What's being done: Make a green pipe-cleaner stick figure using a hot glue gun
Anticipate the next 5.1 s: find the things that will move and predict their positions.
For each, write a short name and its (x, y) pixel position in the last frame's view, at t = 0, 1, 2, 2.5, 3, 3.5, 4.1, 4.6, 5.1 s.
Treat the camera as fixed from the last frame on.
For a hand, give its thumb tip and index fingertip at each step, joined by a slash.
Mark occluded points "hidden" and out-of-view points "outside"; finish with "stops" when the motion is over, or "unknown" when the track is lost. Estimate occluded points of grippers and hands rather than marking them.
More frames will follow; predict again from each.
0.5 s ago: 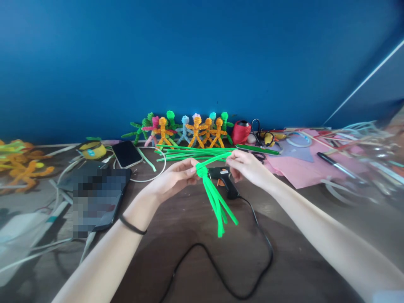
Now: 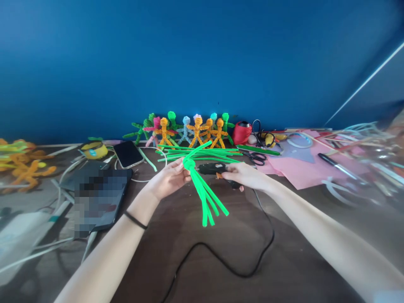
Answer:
green pipe-cleaner figure with coiled head: (198, 180) (204, 202) (205, 204) (204, 203) (204, 202) (202, 197) (204, 198) (209, 197) (213, 202)
black hot glue gun: (221, 172) (232, 166) (234, 167) (234, 168) (235, 168) (233, 166) (224, 172) (225, 181) (227, 191)
left hand: (186, 166)/(186, 164) (194, 178)/(196, 178) (196, 177)/(199, 176) (196, 177)/(200, 177) (196, 176)/(199, 176) (193, 174)/(195, 173) (194, 174)/(192, 176) (199, 174)/(198, 175) (210, 179)/(205, 183)
right hand: (221, 175)/(226, 180) (232, 179)/(235, 186) (233, 182)/(241, 189) (233, 183)/(242, 192) (232, 183)/(242, 195) (232, 181)/(239, 192) (217, 175)/(222, 188) (219, 182)/(235, 192) (220, 173)/(223, 182)

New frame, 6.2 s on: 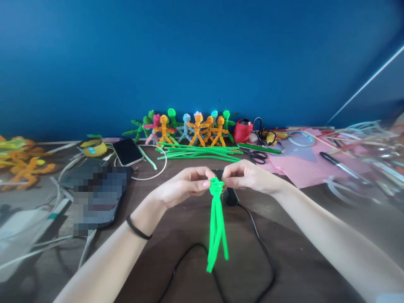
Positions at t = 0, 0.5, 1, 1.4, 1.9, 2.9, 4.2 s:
green pipe-cleaner figure with coiled head: (217, 210) (216, 210) (217, 209) (218, 207) (219, 196) (217, 201) (219, 191)
left hand: (215, 184)/(214, 185) (211, 187)/(210, 187) (210, 188)/(209, 187) (213, 186)/(211, 186) (211, 173)/(208, 177) (211, 178)/(208, 183) (210, 173)/(206, 174)
right hand: (222, 184)/(226, 190) (224, 187)/(223, 185) (222, 187)/(220, 186) (223, 190)/(221, 187) (221, 180)/(222, 180) (219, 182)/(219, 182) (221, 166)/(223, 166)

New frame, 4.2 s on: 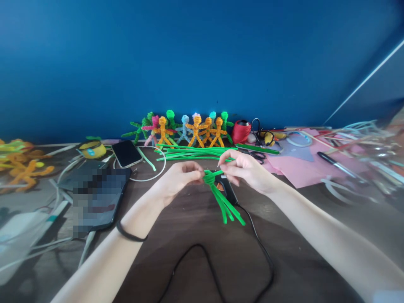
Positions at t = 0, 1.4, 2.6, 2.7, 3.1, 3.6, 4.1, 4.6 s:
green pipe-cleaner figure with coiled head: (217, 192) (198, 185) (202, 196) (202, 196) (202, 196) (202, 195) (199, 189) (206, 190)
black hot glue gun: (226, 186) (231, 158) (232, 163) (232, 163) (232, 162) (232, 162) (232, 153) (227, 174)
left hand: (208, 174)/(204, 175) (187, 162)/(186, 163) (192, 168)/(193, 170) (192, 169)/(193, 169) (192, 168)/(194, 169) (192, 168)/(192, 170) (190, 164)/(189, 164) (196, 167)/(191, 168)
right hand: (219, 167)/(221, 167) (237, 176)/(223, 173) (229, 179)/(239, 186) (229, 179)/(239, 185) (228, 180)/(238, 185) (229, 179)/(240, 185) (230, 162)/(228, 168) (218, 170)/(234, 187)

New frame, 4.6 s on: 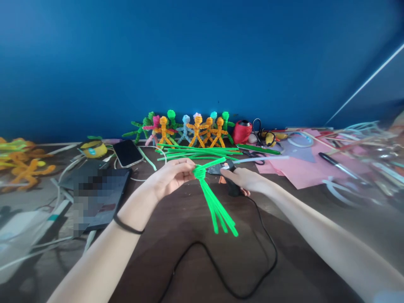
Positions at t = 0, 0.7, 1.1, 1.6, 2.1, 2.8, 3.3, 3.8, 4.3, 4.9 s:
green pipe-cleaner figure with coiled head: (208, 190) (207, 191) (210, 196) (218, 197) (221, 198) (223, 207) (206, 197) (205, 188) (202, 183) (201, 179)
black hot glue gun: (228, 174) (228, 189) stops
left hand: (197, 167)/(192, 168) (199, 171)/(195, 174) (206, 174)/(203, 178) (207, 175)/(205, 178) (207, 178)/(205, 179) (214, 180)/(209, 181) (215, 174)/(212, 177) (221, 182)/(208, 168) (219, 166)/(223, 161) (215, 162)/(218, 160)
right hand: (219, 170)/(235, 187) (226, 157)/(233, 176) (213, 181)/(216, 185) (217, 174)/(221, 178) (218, 172)/(222, 177) (218, 179)/(221, 180) (217, 178)/(218, 180) (218, 167)/(221, 173) (220, 164)/(221, 168) (224, 158)/(221, 166)

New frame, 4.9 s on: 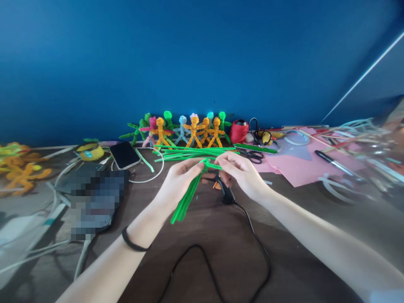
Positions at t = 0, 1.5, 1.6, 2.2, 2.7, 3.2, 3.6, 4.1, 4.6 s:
green pipe-cleaner figure with coiled head: (196, 180) (187, 171) (188, 170) (189, 174) stops
black hot glue gun: (224, 187) (235, 147) (234, 152) (235, 159) (235, 159) (235, 159) (235, 159) (235, 154) (232, 154)
left hand: (209, 162)/(213, 160) (187, 157)/(193, 145) (188, 159)/(195, 146) (191, 162)/(198, 151) (191, 164)/(198, 153) (192, 165)/(198, 155) (191, 164)/(198, 155) (191, 163)/(191, 154) (193, 165)/(188, 155)
right hand: (219, 159)/(216, 166) (236, 160)/(228, 164) (237, 167)/(223, 167) (232, 173)/(240, 182) (232, 174)/(243, 184) (232, 175)/(243, 185) (232, 175)/(243, 185) (229, 166)/(233, 174) (228, 146)/(227, 161)

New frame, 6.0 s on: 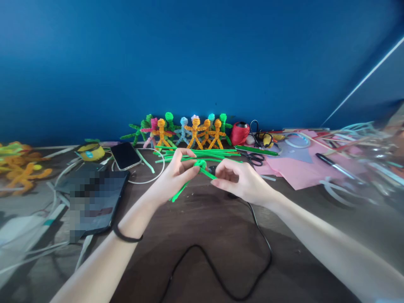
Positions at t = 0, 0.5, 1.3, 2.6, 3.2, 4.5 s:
green pipe-cleaner figure with coiled head: (194, 170) (197, 180) (200, 190) (205, 196) (207, 187) (208, 181)
left hand: (201, 167)/(194, 159) (202, 170)/(197, 163) (206, 180)/(203, 174) (210, 185)/(212, 186) (211, 169)/(214, 174) (218, 176)/(220, 167)
right hand: (210, 183)/(219, 180) (216, 176)/(220, 181) (218, 176)/(219, 183) (218, 185)/(220, 186) (216, 171)/(222, 176) (216, 173)/(222, 175)

